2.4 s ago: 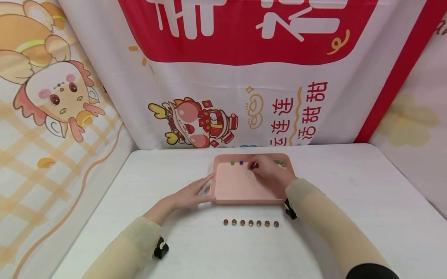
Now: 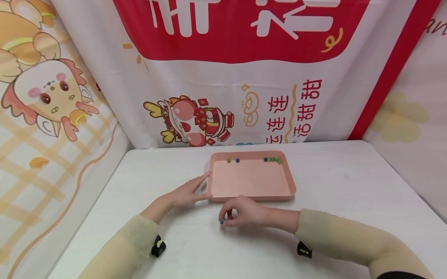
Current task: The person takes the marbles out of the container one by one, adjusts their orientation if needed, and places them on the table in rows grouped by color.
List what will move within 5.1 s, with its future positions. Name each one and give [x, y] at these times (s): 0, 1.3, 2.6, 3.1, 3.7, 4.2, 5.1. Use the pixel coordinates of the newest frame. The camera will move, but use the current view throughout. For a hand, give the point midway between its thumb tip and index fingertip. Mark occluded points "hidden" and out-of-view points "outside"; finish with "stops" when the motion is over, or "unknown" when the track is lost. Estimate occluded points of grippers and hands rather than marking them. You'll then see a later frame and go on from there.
right hand: [218, 223] [218, 230] [232, 171] [233, 166] stops

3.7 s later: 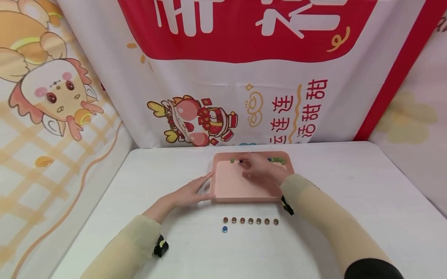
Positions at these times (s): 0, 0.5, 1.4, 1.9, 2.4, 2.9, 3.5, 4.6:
blue glass marble: [241, 161] [241, 162] [242, 166] [243, 168] [244, 168] [242, 168] [247, 177] [238, 221]
right hand: [235, 166] [236, 166] [238, 167] [239, 169] [240, 169] [238, 168] [242, 178] [233, 220]

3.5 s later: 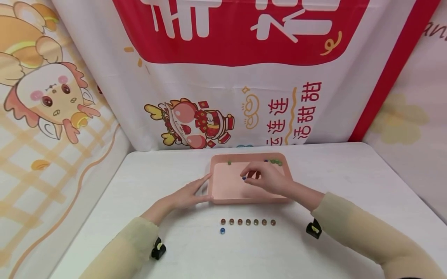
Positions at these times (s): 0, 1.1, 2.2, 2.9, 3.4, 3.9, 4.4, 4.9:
blue glass marble: [244, 178] [235, 222] [232, 230] stops
right hand: [239, 179] [231, 222] [228, 231] [230, 221] [242, 197] [258, 174] [263, 164] [263, 164]

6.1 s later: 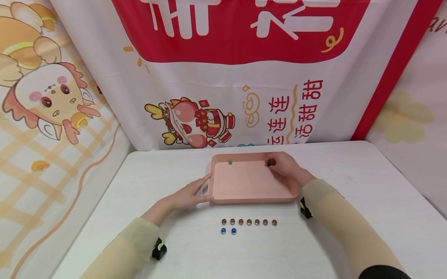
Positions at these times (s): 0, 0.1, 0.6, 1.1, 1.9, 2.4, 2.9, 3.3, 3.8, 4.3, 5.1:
dark blue glass marble: [267, 164] [268, 164] [267, 165] [264, 168] [257, 189] [248, 211] [243, 225] [243, 229] stops
right hand: [263, 166] [263, 166] [262, 165] [259, 169] [252, 190] [243, 212] [238, 225] [237, 229] [238, 231] [238, 226] [259, 185]

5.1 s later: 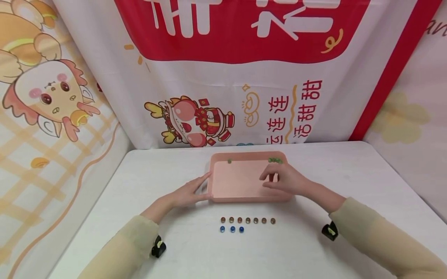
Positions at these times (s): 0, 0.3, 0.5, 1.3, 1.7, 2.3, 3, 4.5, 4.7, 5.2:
green glass marble: [281, 162] [281, 162] [281, 162] [281, 162] [280, 163] [280, 163] [280, 161] [239, 214] [231, 222] [222, 236]
right hand: [258, 183] [266, 172] [271, 169] [276, 165] [276, 164] [277, 166] [276, 162] [234, 213] [227, 223] [219, 236]

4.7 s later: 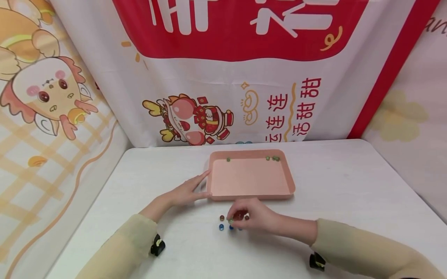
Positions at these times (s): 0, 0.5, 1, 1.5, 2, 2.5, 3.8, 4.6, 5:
green glass marble: [230, 221] [221, 234] [221, 238] stops
right hand: [225, 221] [218, 235] [217, 238] [218, 239] [217, 238] [220, 229] [268, 168] [281, 155] [280, 156]

